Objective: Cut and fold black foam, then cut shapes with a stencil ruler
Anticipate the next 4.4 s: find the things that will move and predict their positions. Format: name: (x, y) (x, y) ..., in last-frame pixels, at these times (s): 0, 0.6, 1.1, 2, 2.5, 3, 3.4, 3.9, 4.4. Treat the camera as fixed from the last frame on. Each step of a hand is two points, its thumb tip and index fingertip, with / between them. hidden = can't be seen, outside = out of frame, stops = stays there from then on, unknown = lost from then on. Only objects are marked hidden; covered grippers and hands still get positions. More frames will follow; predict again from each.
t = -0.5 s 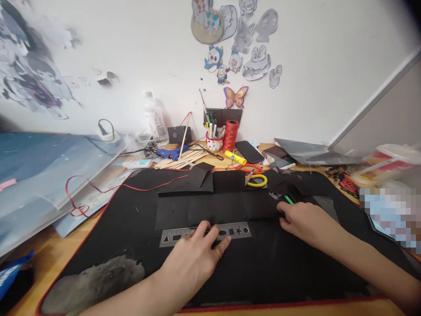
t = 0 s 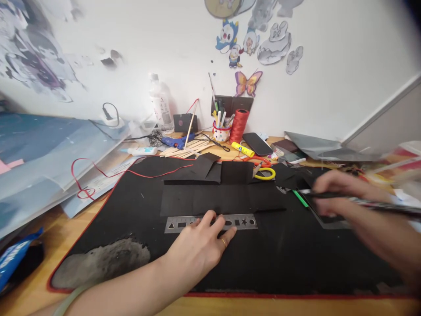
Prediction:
black patterned pen: (359, 201) (274, 203) (278, 198) (281, 196) (311, 193) (306, 188) (303, 190) (302, 192) (305, 205)
left hand: (220, 237)/(234, 227) (205, 232)/(222, 228) (216, 239)/(228, 228) (211, 236)/(223, 229) (219, 236)/(229, 228) (217, 236)/(228, 229) (219, 238)/(229, 230) stops
right hand: (302, 203)/(308, 201) (236, 201)/(243, 210) (245, 192)/(252, 205) (259, 185)/(264, 197) (280, 178)/(292, 197) (278, 176)/(284, 193) (269, 179)/(281, 196) (267, 182)/(279, 201) (254, 198)/(266, 208)

